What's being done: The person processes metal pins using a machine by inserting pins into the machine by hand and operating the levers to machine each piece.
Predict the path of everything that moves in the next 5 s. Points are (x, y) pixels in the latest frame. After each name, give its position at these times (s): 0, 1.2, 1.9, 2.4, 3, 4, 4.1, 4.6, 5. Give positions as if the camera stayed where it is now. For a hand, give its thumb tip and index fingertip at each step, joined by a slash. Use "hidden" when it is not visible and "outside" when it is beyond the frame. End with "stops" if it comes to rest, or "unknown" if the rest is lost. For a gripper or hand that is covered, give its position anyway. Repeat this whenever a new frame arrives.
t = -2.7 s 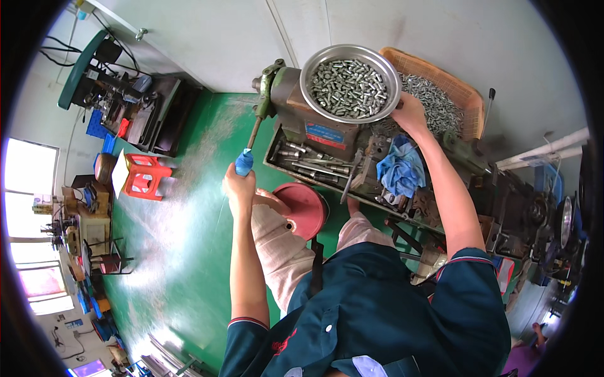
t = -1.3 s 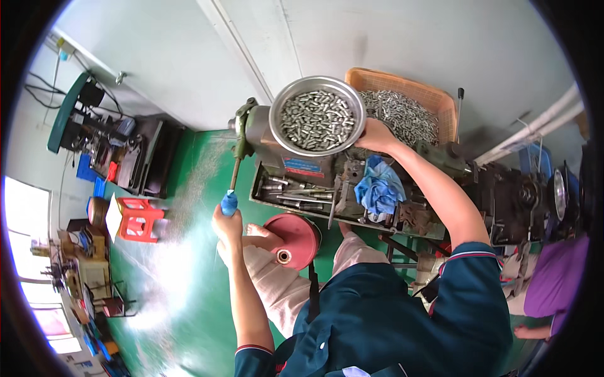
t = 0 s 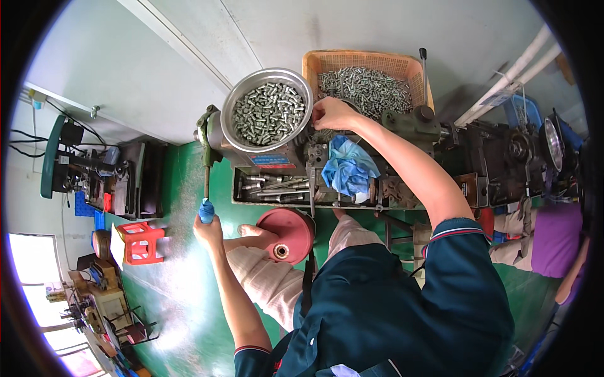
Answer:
lever with blue-wrapped handle: (207, 199) (189, 196) (189, 197) (189, 198) (188, 198) (188, 198) (187, 198) (194, 200) (207, 199)
metal lever with black grip: (424, 72) (425, 65) (458, 127) (458, 127) (456, 126) (454, 127) (458, 110) (431, 75) (431, 75)
small metal pin: (312, 123) (315, 126) (315, 126) (315, 126) (315, 126) (315, 126) (315, 126) (319, 129) (322, 132)
left hand: (212, 215)/(207, 214) (189, 210)/(188, 211) (190, 211)/(188, 210) (190, 211)/(188, 210) (191, 212)/(188, 211) (190, 211)/(188, 211) (189, 212)/(187, 211) (198, 215)/(196, 213) (212, 214)/(208, 213)
right hand: (318, 128)/(317, 123) (388, 72)/(399, 69) (460, 129)/(475, 136) (460, 129)/(476, 138) (460, 129)/(476, 138) (460, 130)/(474, 135) (456, 113)/(466, 106) (316, 126)/(315, 121) (317, 126)/(315, 122)

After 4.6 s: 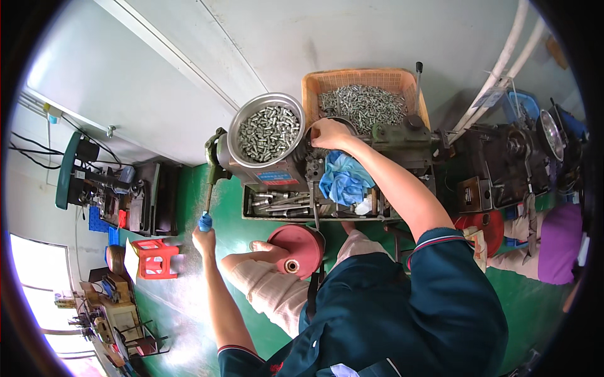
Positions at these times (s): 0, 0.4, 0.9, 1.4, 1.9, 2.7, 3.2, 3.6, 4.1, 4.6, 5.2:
small metal pin: (317, 146) (320, 148) (324, 151) (342, 193) (340, 195) hidden hidden hidden hidden hidden hidden
left hand: (210, 228)/(208, 226) (223, 227)/(219, 226) (224, 226)/(220, 226) (222, 228)/(219, 227) (223, 227)/(219, 226) (223, 227)/(219, 226) (215, 239)/(217, 240) (238, 261)/(232, 262) (229, 280)/(227, 283) stops
right hand: (316, 143)/(315, 139) (317, 143)/(315, 139) (329, 159)/(330, 155) (346, 193)/(348, 190) (345, 195)/(347, 193) (274, 128)/(272, 124) (274, 148)/(273, 146) (268, 137)/(274, 133) (311, 94)/(311, 90) (279, 132)/(282, 126) (271, 131)/(270, 130)

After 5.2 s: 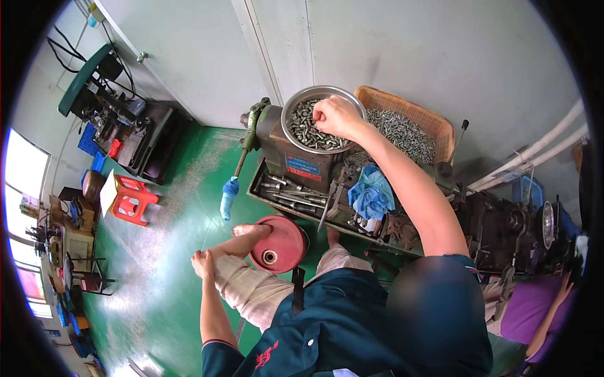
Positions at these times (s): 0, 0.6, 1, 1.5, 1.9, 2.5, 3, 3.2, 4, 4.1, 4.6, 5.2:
left hand: (207, 251)/(199, 251) (208, 251)/(200, 252) (207, 252)/(200, 252) (207, 252)/(200, 253) (207, 252)/(200, 253) (208, 253)/(202, 254) (245, 262)/(240, 256) (246, 262)/(240, 250) (247, 257)/(240, 253) (242, 247)/(238, 246) (219, 198)/(210, 193) (237, 194)/(227, 193)
right hand: (322, 122)/(321, 121) (313, 120)/(309, 121) (319, 121)/(315, 123) (324, 126)/(318, 128) (323, 126)/(320, 126) (377, 116)/(378, 112) (372, 114)/(373, 113) (345, 106)/(344, 105) (327, 132)/(326, 131) stops

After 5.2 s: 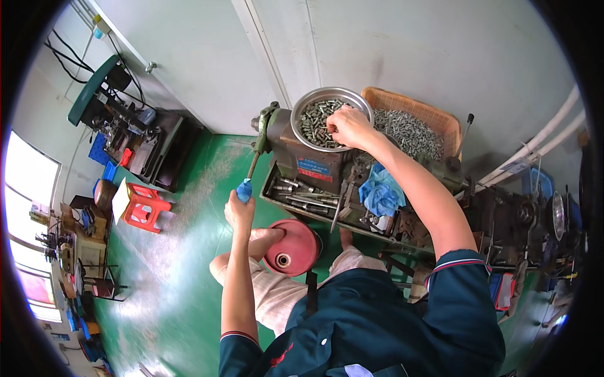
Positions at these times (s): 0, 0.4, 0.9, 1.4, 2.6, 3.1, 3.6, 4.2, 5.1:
lever with blue-wrapped handle: (247, 180) (248, 179) (248, 179) (248, 180) (227, 172) stops
metal lever with black grip: (465, 131) (465, 131) (465, 131) (465, 131) (465, 131) (480, 171) (477, 181) (477, 182) (462, 127)
small metal pin: hidden (333, 118) (372, 134) (361, 148) hidden hidden hidden hidden hidden
left hand: (251, 196)/(240, 196) (249, 198)/(241, 196) (247, 198)/(239, 197) (247, 198)/(238, 195) (220, 189)/(219, 184) (220, 190)/(219, 186) unknown
right hand: (338, 134)/(337, 131) (339, 123)/(336, 120) (375, 137)/(376, 132) (365, 152)/(366, 147) (401, 126)/(402, 124) (483, 168)/(491, 175) (481, 185)/(492, 195) (480, 185)/(492, 197) (403, 140)/(406, 133)

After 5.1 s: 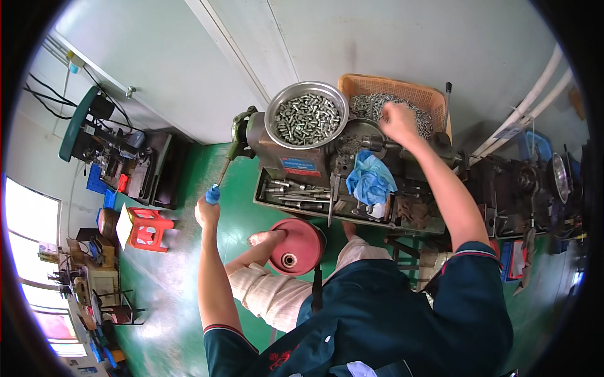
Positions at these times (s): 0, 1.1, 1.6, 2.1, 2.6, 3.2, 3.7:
lever with blue-wrapped handle: (215, 186) (234, 191) stops
left hand: (212, 202)/(210, 199) (238, 208)/(231, 207) (237, 208)/(231, 207) unknown
right hand: (384, 123)/(386, 115) (363, 125)/(364, 122) (369, 112)/(372, 110) (311, 123)/(309, 124) (312, 119)/(311, 115) (310, 127)/(307, 127) (355, 92)/(357, 89)

